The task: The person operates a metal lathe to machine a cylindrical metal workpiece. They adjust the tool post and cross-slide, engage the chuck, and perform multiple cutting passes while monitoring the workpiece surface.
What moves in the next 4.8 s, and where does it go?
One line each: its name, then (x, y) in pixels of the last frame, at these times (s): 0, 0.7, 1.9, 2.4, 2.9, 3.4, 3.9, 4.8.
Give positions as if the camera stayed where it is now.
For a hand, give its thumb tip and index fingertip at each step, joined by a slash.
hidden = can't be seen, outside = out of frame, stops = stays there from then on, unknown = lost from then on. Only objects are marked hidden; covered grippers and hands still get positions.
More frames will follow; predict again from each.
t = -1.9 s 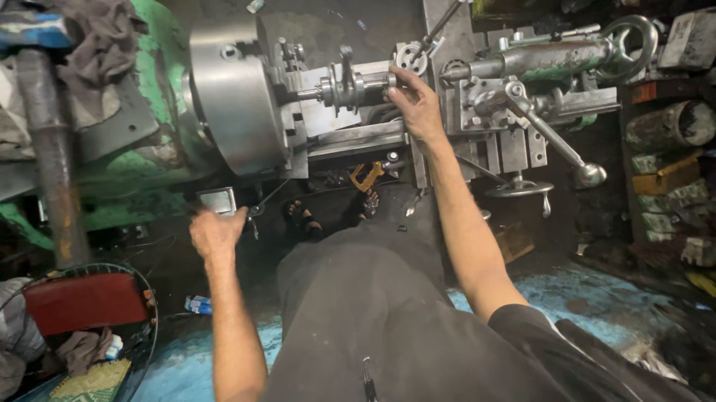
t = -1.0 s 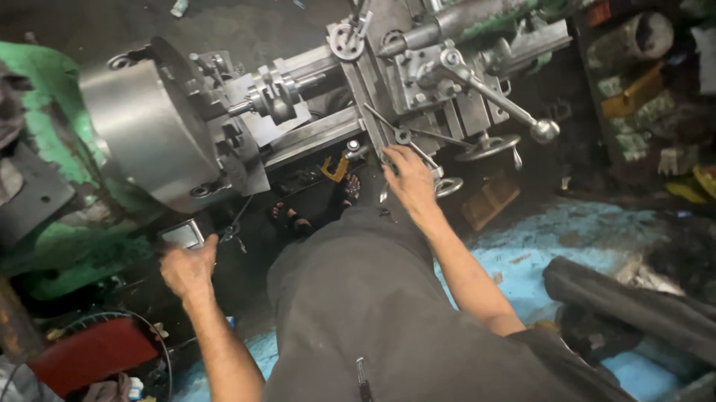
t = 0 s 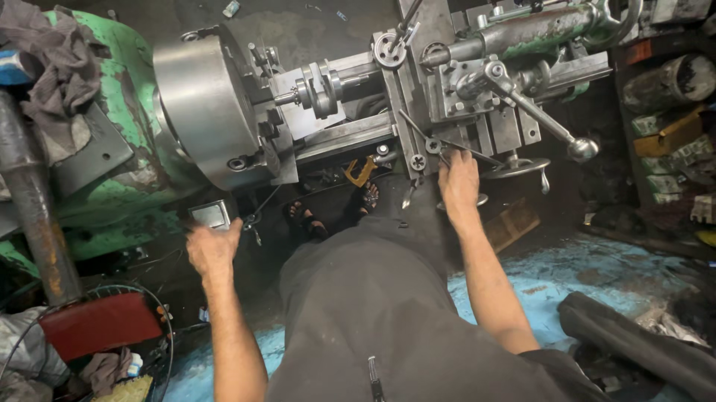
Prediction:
two-handled steel die wrench: (433, 146) (432, 163) (374, 78) (371, 77) (376, 82) (435, 155) stops
right hand: (441, 164)/(449, 153) (434, 169)/(443, 169) (372, 89)/(369, 61) (369, 88)/(368, 58) (374, 94)/(376, 65) (439, 165)/(440, 144) (432, 167)/(446, 155) (446, 154)/(449, 147)

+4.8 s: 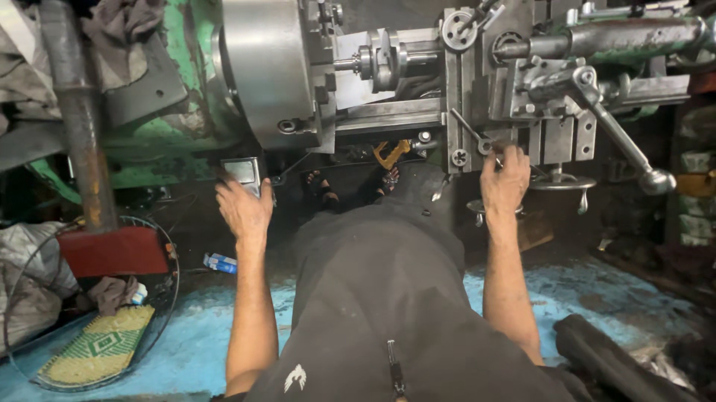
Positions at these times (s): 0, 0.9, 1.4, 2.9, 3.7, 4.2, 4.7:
left hand: (268, 181)/(223, 173) (314, 180)/(287, 157) (315, 188)/(303, 176) (271, 174)/(230, 173) (270, 175)/(224, 171) stops
right hand: (492, 154)/(496, 148) (432, 97)/(431, 83) (432, 49)/(428, 52) (442, 50)/(438, 38) (440, 50)/(438, 43) (445, 46)/(444, 39) (446, 46)/(453, 42)

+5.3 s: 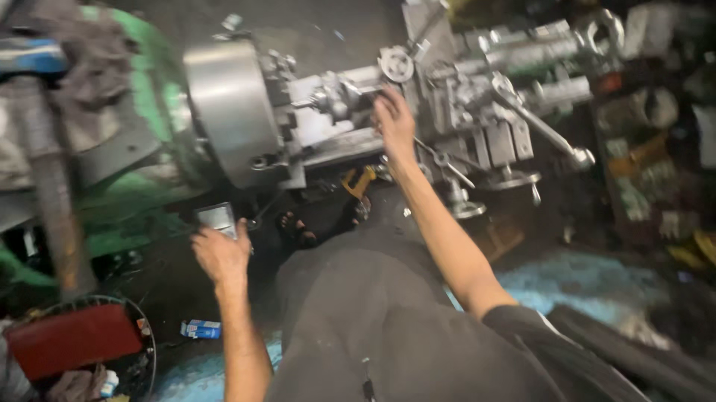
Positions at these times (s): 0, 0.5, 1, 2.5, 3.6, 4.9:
round steel threading die: hidden hidden (420, 171) (378, 203) (378, 177) (424, 170)
left hand: (244, 221)/(203, 229) (243, 231)/(208, 235) (350, 214)/(342, 194) (372, 212)/(363, 198) (375, 220)/(365, 186) (360, 239)/(359, 217)
right hand: (377, 106)/(382, 89) (396, 169)/(406, 148) (409, 179)/(423, 160) (400, 191)/(378, 210) (385, 181)/(382, 178) (417, 174)/(432, 159)

